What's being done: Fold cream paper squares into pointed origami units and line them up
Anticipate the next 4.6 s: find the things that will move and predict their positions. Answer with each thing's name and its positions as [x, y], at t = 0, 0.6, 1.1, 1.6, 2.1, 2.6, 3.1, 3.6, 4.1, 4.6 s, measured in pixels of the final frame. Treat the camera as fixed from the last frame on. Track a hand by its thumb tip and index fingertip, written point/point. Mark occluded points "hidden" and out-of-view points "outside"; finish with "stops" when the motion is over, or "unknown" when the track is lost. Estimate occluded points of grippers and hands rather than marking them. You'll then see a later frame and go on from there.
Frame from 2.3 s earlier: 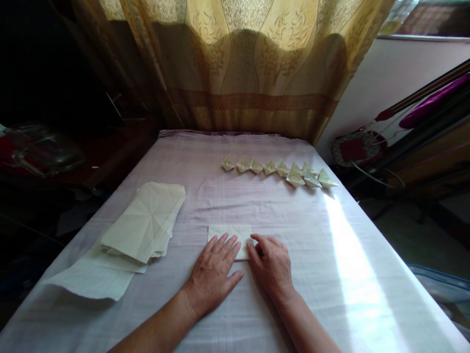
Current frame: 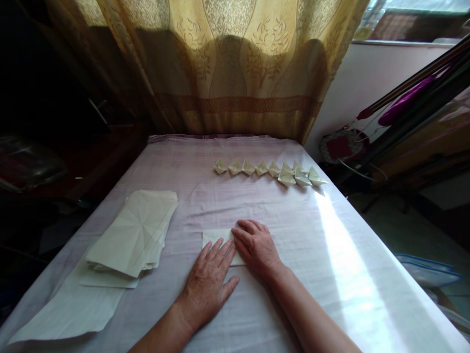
folded cream paper: [225, 244] [224, 241] [224, 241] [223, 242] [228, 245] [228, 245] [226, 248] [226, 248] [226, 246] [235, 255]
left hand: [237, 277]/[236, 248] [235, 275]/[237, 248] [237, 275]/[237, 247] [238, 276]/[237, 249] [234, 275]/[235, 248] [230, 293]/[241, 262] [197, 303]/[210, 268] [210, 274]/[211, 267] [218, 260]/[220, 267] [221, 261]/[230, 256]
right hand: [236, 237]/[231, 231] [238, 238]/[232, 232] [239, 237]/[232, 231] [239, 238]/[233, 231] [239, 257]/[242, 233] [248, 256]/[256, 232] [249, 255]/[256, 233] [249, 255]/[255, 233] [249, 268]/[241, 250] [249, 272]/[238, 268]

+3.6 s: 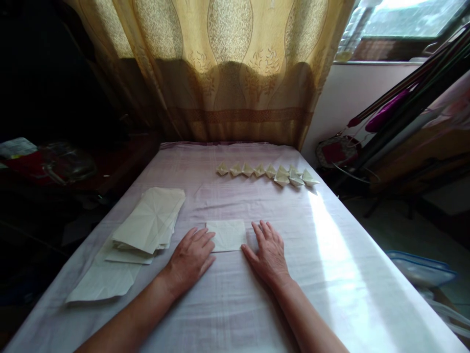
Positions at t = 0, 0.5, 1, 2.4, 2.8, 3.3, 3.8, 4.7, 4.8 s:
left hand: [212, 256]/[213, 251] [219, 245]/[220, 252] [221, 244]/[229, 241] [219, 260]/[226, 246] [223, 262]/[226, 245] [223, 263]/[226, 246] [223, 264]/[226, 246] [225, 271]/[231, 253] [223, 272]/[230, 254]
right hand: [246, 244]/[252, 224] [245, 253]/[239, 237] [244, 253]/[235, 249] [233, 237]/[236, 246] [232, 235]/[236, 245] [232, 235]/[236, 245] [232, 234]/[233, 237] [241, 244]/[243, 227] [241, 243]/[243, 227]

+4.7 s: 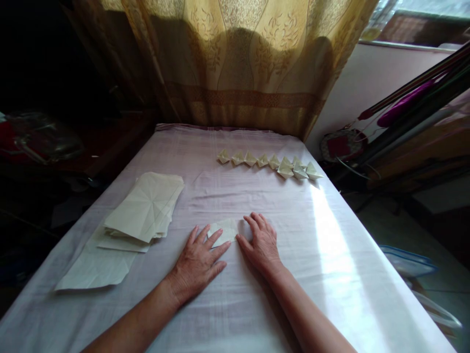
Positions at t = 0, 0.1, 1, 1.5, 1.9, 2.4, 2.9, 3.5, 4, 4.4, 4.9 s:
folded cream paper: [225, 231] [224, 232] [223, 231] [223, 232] [223, 233] [220, 207] [224, 211] [232, 214] [230, 214] [222, 217] [225, 213]
left hand: [224, 261]/[231, 244] [222, 262]/[229, 245] [209, 260]/[211, 244] [206, 238]/[209, 231] [212, 234]/[210, 229] [215, 207]/[207, 199] [215, 221]/[214, 210] [226, 231]/[232, 218] [221, 233]/[230, 226] [206, 227]/[211, 223] [228, 242]/[228, 225]
right hand: [241, 234]/[244, 218] [241, 234]/[244, 218] [240, 234]/[242, 221] [239, 239]/[239, 227] [237, 236]/[237, 223] [231, 223]/[228, 214] [233, 224]/[234, 208] [244, 225]/[244, 208] [245, 229]/[246, 205] [224, 214]/[221, 197] [240, 220]/[239, 217]

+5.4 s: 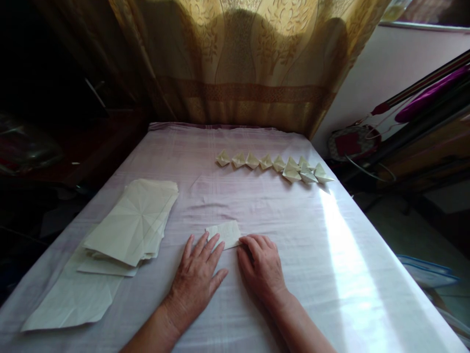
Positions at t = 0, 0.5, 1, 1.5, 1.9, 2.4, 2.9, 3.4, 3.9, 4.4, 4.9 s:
folded cream paper: [225, 234] [222, 235] [223, 237] [222, 236] [222, 237] [221, 235] [223, 235] [216, 238] [219, 236] stops
left hand: [225, 266]/[225, 245] [223, 276]/[219, 243] [221, 269]/[214, 238] [216, 281]/[213, 249] [218, 258]/[211, 232] [219, 265]/[221, 242] [213, 269]/[220, 247] [211, 270]/[218, 248] [212, 276]/[217, 249] [226, 264]/[225, 238] [219, 252]/[215, 227]
right hand: [242, 246]/[237, 239] [230, 267]/[225, 240] stops

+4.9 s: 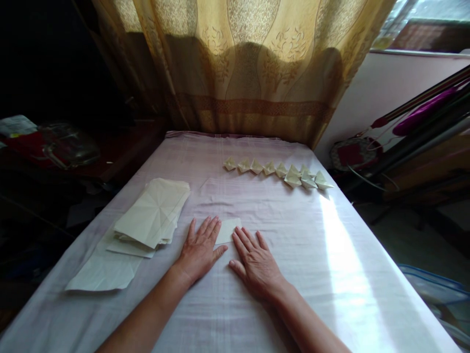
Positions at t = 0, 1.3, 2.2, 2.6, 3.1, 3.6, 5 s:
left hand: [225, 245]/[222, 223] [219, 251]/[216, 230] [221, 261]/[218, 243] [214, 240]/[211, 228] [217, 241]/[217, 231] [218, 245]/[228, 242] [219, 261]/[231, 254]

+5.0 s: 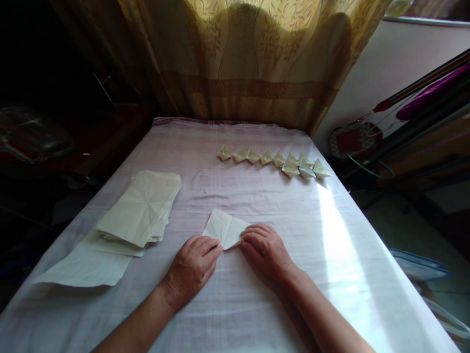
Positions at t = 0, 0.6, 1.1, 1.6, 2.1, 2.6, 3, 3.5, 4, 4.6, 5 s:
left hand: [213, 257]/[226, 250] [213, 258]/[227, 249] [213, 257]/[228, 246] [214, 258]/[229, 246] [214, 258]/[228, 247] [222, 258]/[229, 247] [222, 257]/[231, 244] [223, 258]/[232, 244] [224, 258]/[233, 244] [214, 264]/[222, 252] [208, 245]/[214, 237]
right hand: [243, 241]/[240, 242] [237, 230]/[239, 234] [237, 229]/[239, 234] [237, 229]/[239, 233] [237, 228]/[239, 233] [237, 228]/[239, 234] [238, 229]/[239, 234] [235, 235]/[238, 230] [250, 229]/[253, 225] [250, 228]/[253, 226] [238, 244]/[236, 246]

